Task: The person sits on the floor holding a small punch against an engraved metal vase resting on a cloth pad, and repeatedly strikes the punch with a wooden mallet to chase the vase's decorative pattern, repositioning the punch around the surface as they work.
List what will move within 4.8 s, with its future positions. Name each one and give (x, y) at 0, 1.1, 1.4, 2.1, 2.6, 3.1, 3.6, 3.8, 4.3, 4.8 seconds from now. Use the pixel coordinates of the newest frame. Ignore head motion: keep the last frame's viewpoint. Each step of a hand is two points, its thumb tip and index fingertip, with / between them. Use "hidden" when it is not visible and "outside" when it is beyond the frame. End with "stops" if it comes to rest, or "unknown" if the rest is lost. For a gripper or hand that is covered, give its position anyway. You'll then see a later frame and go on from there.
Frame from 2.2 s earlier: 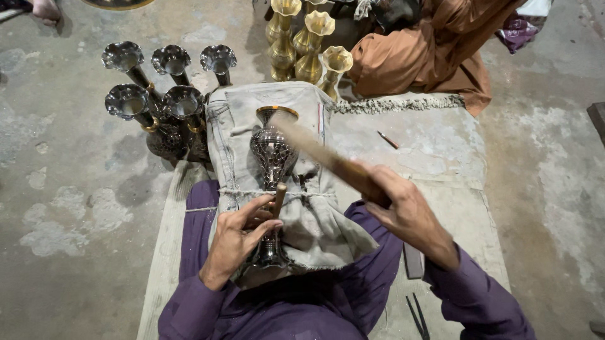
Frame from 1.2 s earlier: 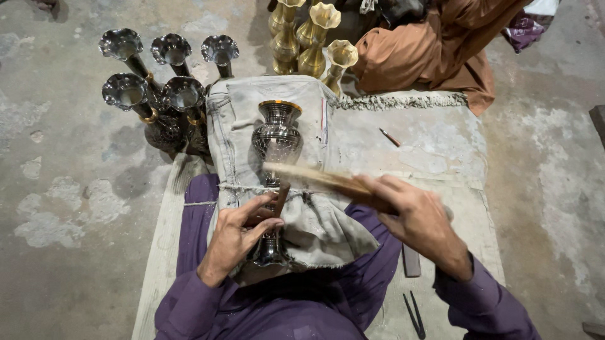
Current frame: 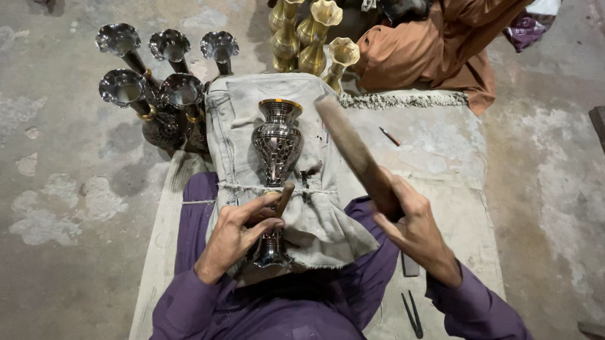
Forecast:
long wooden mallet: (360, 161) (356, 190) (332, 177) (321, 165) (321, 184) (260, 242) (276, 247) (363, 187) (311, 165) (315, 157)
small wooden-handled punch: (284, 199) (285, 200) (282, 193) (285, 192) (282, 208) (229, 191) (232, 193) (247, 202) (257, 206) (256, 204)
left hand: (277, 223)/(280, 195) (277, 221)/(282, 192) (278, 216)/(278, 187) (280, 216)/(280, 190) (276, 222)/(282, 199) (248, 201)/(226, 186) (247, 207)/(227, 191) (258, 220)/(239, 189) (267, 221)/(252, 196) (265, 221)/(250, 196)
right hand: (372, 213)/(370, 169) (375, 216)/(360, 173) (366, 201)/(349, 163) (358, 192)/(342, 151) (363, 205)/(346, 173) (294, 269)/(289, 235) (307, 267)/(295, 241) (330, 224)/(336, 204) (333, 191)/(325, 154) (339, 161)/(304, 135)

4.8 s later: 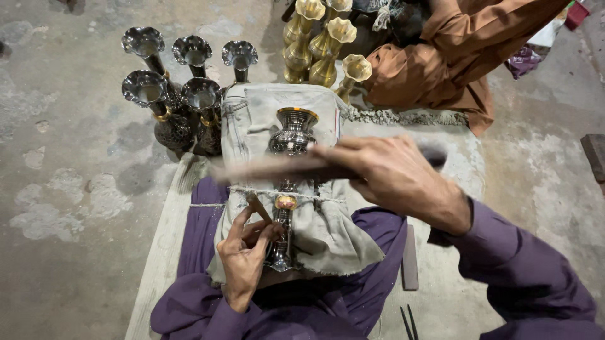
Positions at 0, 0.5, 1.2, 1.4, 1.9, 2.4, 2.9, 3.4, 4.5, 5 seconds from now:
long wooden mallet: (326, 166) (351, 167) (361, 171) (349, 161) (357, 160) (363, 163) (366, 166) (348, 158) (320, 135) (352, 151)
small wooden-handled punch: (262, 210) (265, 212) (267, 212) (267, 211) (269, 211) (273, 209) (275, 208) (265, 207) (267, 200) (278, 198)
left hand: (270, 227)/(257, 201) (274, 226)/(260, 204) (275, 229)/(262, 202) (276, 229)/(263, 203) (277, 229)/(265, 204) (279, 228)/(269, 204) (279, 227)/(270, 201) (277, 224)/(265, 200) (277, 221)/(264, 196) (283, 219)/(275, 191)
right hand: (349, 171)/(317, 144) (362, 164)/(328, 144) (370, 175)/(340, 148) (375, 176)/(345, 141) (378, 174)/(348, 139) (381, 177)/(351, 141) (385, 177)/(355, 144) (378, 176)/(349, 142) (362, 153)/(327, 130) (377, 167)/(349, 135)

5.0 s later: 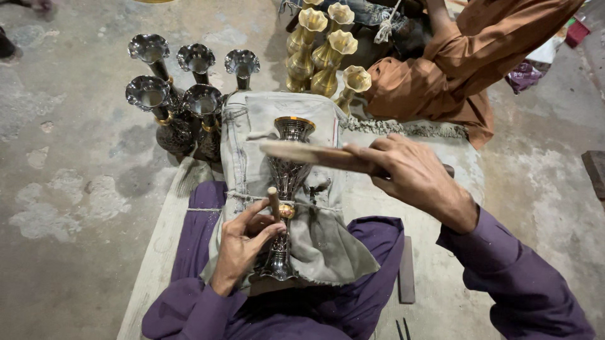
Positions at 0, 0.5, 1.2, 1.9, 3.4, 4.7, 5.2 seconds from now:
long wooden mallet: (350, 161) (333, 158) (338, 155) (342, 163) (354, 176) (325, 156) (330, 197)
right hand: (374, 177)/(347, 144) (375, 184)/(341, 144) (381, 190)/(352, 149) (383, 192)/(361, 161) (387, 196)/(361, 157) (352, 190)/(332, 153) (311, 232)/(311, 218)

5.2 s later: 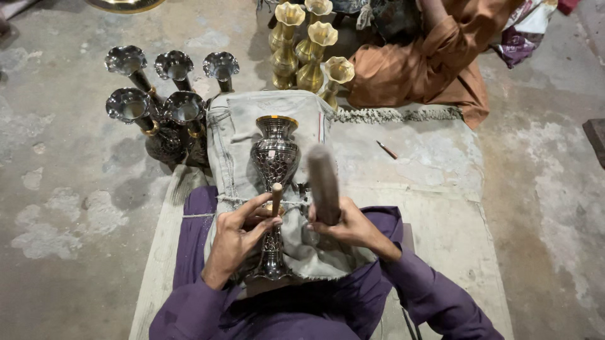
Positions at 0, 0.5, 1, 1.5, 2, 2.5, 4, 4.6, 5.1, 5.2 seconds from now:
long wooden mallet: (324, 192) (304, 175) (306, 176) (326, 175) (332, 142) (330, 156) (324, 154) (338, 166) (340, 171) (330, 176)
right hand: (309, 228)/(308, 214) (338, 187)/(338, 170) (345, 189)/(340, 171) (342, 188)/(345, 171) (346, 187)/(346, 171) (347, 183)/(345, 161) (351, 181)/(341, 162) (338, 203)/(338, 186) (330, 213)/(333, 196) (337, 210)/(338, 188)

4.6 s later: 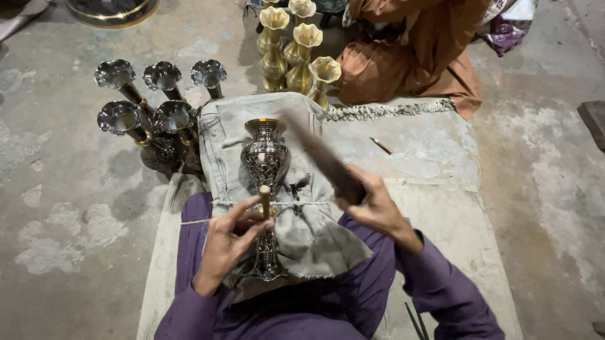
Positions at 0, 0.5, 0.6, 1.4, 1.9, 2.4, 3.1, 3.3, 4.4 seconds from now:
long wooden mallet: (331, 165) (334, 170) (324, 175) (330, 172) (336, 166) (341, 163) (347, 179) (336, 192) (321, 181)
small wooden-handled punch: (266, 203) (278, 207) (278, 207) (278, 204) (279, 205) (280, 206) (282, 205) (281, 206) (273, 201)
left hand: (268, 222)/(266, 197) (274, 227)/(276, 199) (275, 228)/(276, 200) (274, 228)/(275, 201) (276, 228)/(275, 199) (276, 229)/(277, 199) (275, 228)/(276, 199) (276, 228)/(279, 199) (271, 223)/(269, 193)
right hand: (334, 202)/(332, 185) (327, 212)/(330, 195) (333, 209)/(333, 186) (353, 204)/(338, 168) (349, 204)/(338, 172) (351, 205)/(340, 175) (356, 206)/(348, 181) (365, 212)/(348, 183) (348, 198)/(330, 167)

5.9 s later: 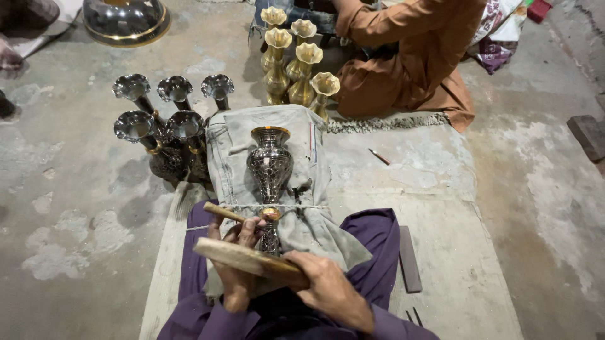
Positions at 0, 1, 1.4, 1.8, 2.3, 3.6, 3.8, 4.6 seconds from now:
long wooden mallet: (263, 264) (370, 191) (321, 184) (330, 184) (339, 195) (345, 188) (355, 198) (347, 187)
small wooden-handled punch: (229, 214) (264, 220) (274, 220) (273, 218) (273, 219) (277, 218) (276, 220) (272, 214)
left hand: (248, 225)/(226, 210) (269, 239)/(263, 213) (277, 242)/(272, 213) (274, 238)/(271, 213) (274, 238)/(271, 212) (275, 239)/(274, 213) (275, 239)/(274, 213) (276, 236)/(270, 209)
right hand: (296, 285)/(287, 255) (328, 230)/(337, 216) (337, 216)/(334, 180) (358, 207)/(331, 169) (366, 203)/(333, 170) (376, 206)/(352, 171) (385, 213)/(352, 176) (374, 198)/(343, 169)

